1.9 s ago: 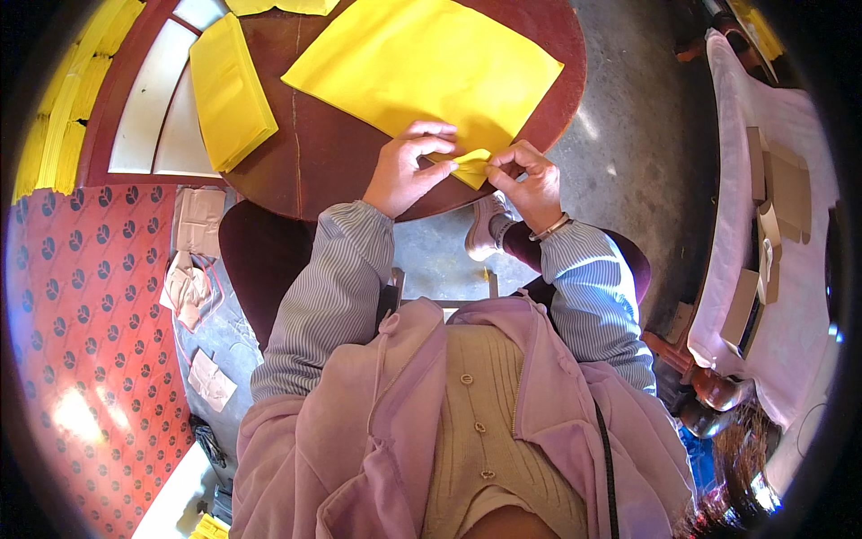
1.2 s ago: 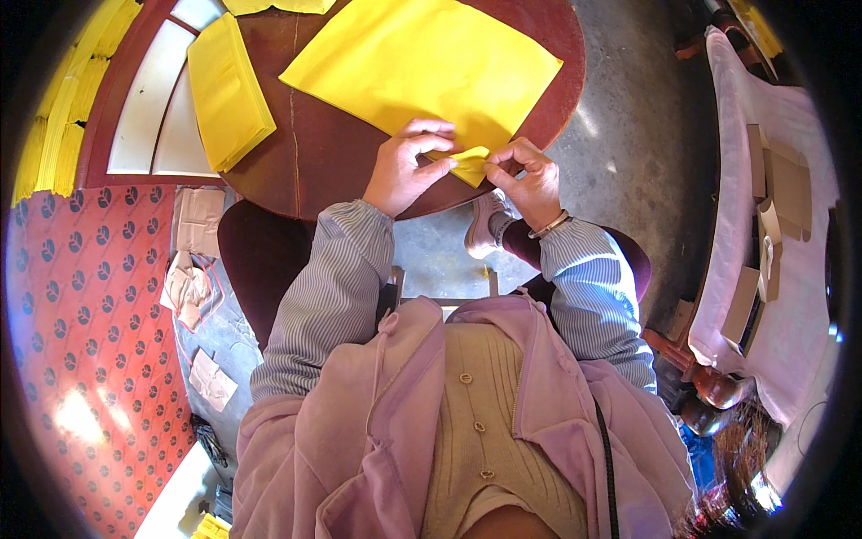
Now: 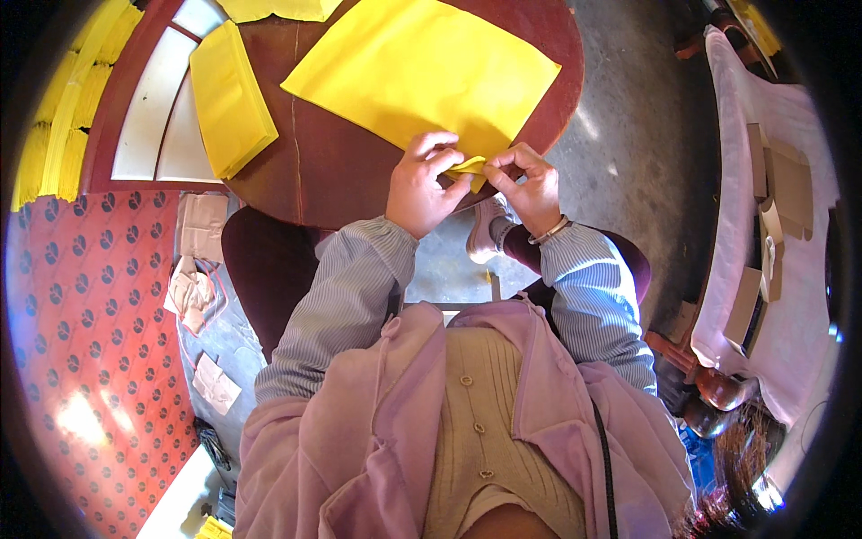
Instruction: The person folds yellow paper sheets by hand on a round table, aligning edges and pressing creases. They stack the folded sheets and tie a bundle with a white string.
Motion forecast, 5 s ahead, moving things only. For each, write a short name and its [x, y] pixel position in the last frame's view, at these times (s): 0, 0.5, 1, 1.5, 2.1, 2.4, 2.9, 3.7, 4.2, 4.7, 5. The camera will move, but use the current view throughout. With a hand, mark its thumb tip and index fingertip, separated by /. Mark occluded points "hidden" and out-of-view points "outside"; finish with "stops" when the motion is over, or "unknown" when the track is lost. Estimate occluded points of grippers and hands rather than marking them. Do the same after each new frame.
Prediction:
thin bunch of yellow paper sheets: [423, 77] [426, 68] [436, 92] [435, 109] [429, 114] [435, 106] [437, 113] [443, 102] [434, 101] [424, 96] [426, 84]
flat stack of yellow paper sheets: hidden [426, 69] [438, 94] [442, 62] stops
left hand: [466, 177]/[459, 160] [464, 174]/[456, 160] [496, 167]/[499, 153] [315, 80]/[337, 87] [319, 96]/[329, 94] [340, 102]/[326, 78] [338, 110]/[310, 79] [424, 108]/[380, 64] [384, 96]/[338, 64] [379, 105]/[373, 108] [419, 86]/[406, 74]
right hand: [487, 172]/[492, 164] [478, 174]/[477, 155] [537, 188]/[529, 166] [553, 139]/[554, 130] [554, 136]/[555, 128] [552, 127]/[554, 129] [547, 134]/[562, 122] [543, 123]/[555, 92] [504, 125]/[514, 90] [501, 120]/[513, 89] [510, 111]/[522, 75]

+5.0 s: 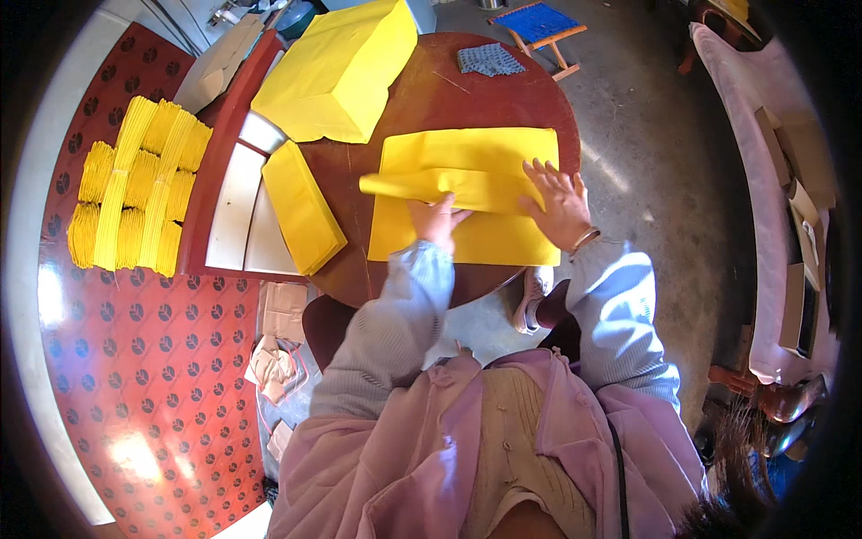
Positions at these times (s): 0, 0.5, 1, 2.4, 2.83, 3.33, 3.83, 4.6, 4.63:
thin bunch of yellow paper sheets: [455, 187] [456, 200] [476, 204] [458, 203] [457, 200] [458, 200] [458, 202] [453, 197] [453, 197]
left hand: [449, 191]/[439, 180] [439, 172]/[466, 158] [460, 183]/[475, 150] [377, 237]/[368, 203] [392, 234]/[361, 208] [391, 228]/[355, 203] stops
right hand: [523, 198]/[527, 163] [517, 176]/[527, 135] [543, 211]/[556, 180] [561, 199]/[555, 193] [545, 204]/[556, 161] [555, 197]/[563, 177] [554, 201]/[566, 176] [552, 202]/[562, 165] [551, 201]/[561, 164]

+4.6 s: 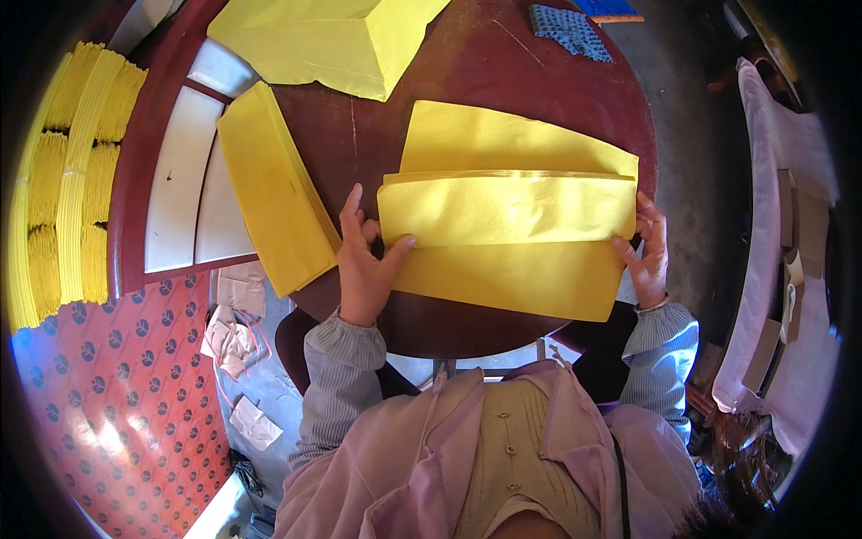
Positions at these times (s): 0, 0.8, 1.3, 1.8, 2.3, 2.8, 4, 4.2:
left hand: [409, 241]/[359, 189] [398, 235]/[354, 187] [410, 236]/[363, 185] [467, 214]/[452, 168] [494, 217]/[474, 167] [487, 218]/[479, 173] [425, 239]/[436, 226] [423, 240]/[435, 228]
right hand: [615, 238]/[635, 196] [620, 234]/[629, 232] [619, 232]/[630, 222] [613, 230]/[625, 205] [537, 211]/[558, 167] [517, 225]/[505, 191] [532, 248]/[521, 226] [532, 245]/[525, 223]

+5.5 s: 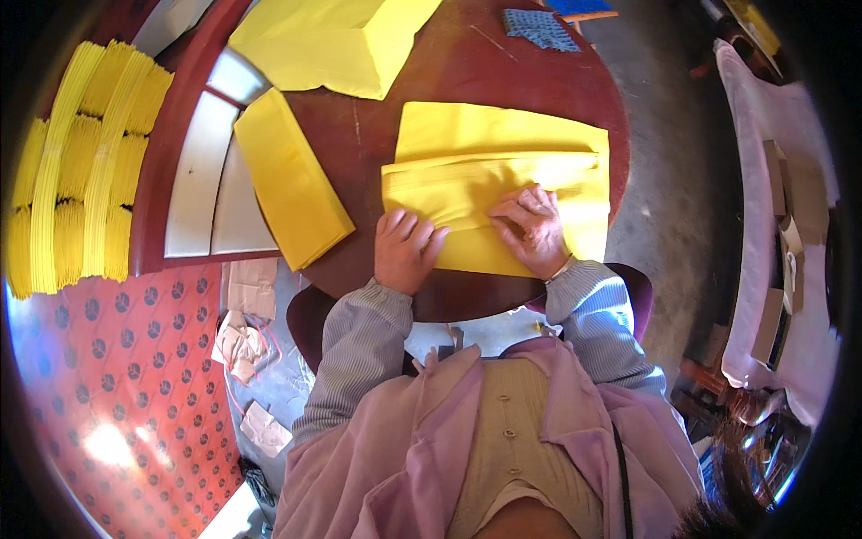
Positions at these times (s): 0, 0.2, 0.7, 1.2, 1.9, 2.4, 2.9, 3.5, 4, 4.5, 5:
thin bunch of yellow paper sheets: [482, 193] [488, 189] [497, 192] [490, 192] [490, 189] [496, 190] [494, 190] [495, 192] [495, 195] [496, 191] [501, 210]
left hand: [440, 233]/[431, 227] [440, 231]/[441, 214] [437, 229]/[436, 219] [449, 219]/[447, 208] [462, 214]/[457, 187] [466, 214]/[463, 161] [492, 218]/[486, 171] [494, 220]/[480, 175] [455, 208]/[410, 160] [433, 216]/[389, 187] [489, 227]/[494, 213]
right hand: [496, 224]/[494, 212] [509, 218]/[508, 206] [575, 215]/[580, 207] [533, 208]/[523, 192] [499, 226]/[500, 213] [571, 223]/[582, 201] [593, 223]/[600, 213] [480, 199]/[479, 158] [555, 185]/[566, 146] [575, 168]/[567, 145] [597, 197]/[592, 184]

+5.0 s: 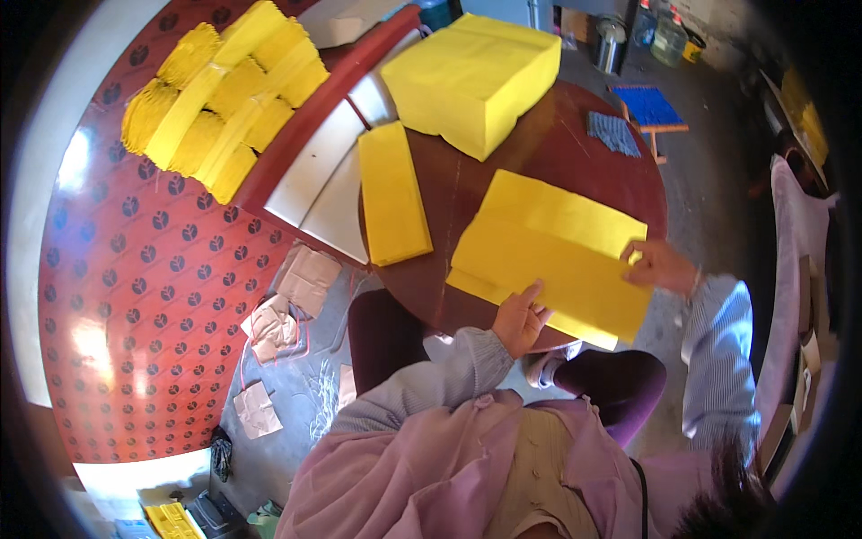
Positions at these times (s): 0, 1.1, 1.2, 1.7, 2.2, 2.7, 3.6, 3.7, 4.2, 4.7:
thin bunch of yellow paper sheets: [550, 274] [396, 195] [397, 195] [404, 194] [389, 193] stops
tied bundle of folded yellow paper: [148, 117] [148, 117] [148, 117] [148, 117] [148, 117] [153, 106] [160, 101] [162, 100] [160, 102] [152, 104]
left hand: [536, 282]/[543, 274] [385, 180]/[384, 179] [387, 180]/[383, 178] [391, 177]/[387, 175] [232, 198]/[232, 186] [141, 134]/[165, 134] [144, 122]/[159, 126] [151, 124]/[161, 128] [160, 125]/[164, 131] [130, 128]/[150, 121]
right hand: [627, 276]/[626, 266] [418, 234]/[421, 224] [420, 234]/[421, 224] [432, 241]/[440, 221] [447, 196]/[439, 189] [180, 67]/[167, 57] [176, 74]/[178, 57] [173, 75]/[173, 57] [173, 75]/[175, 61] [155, 81]/[156, 72]

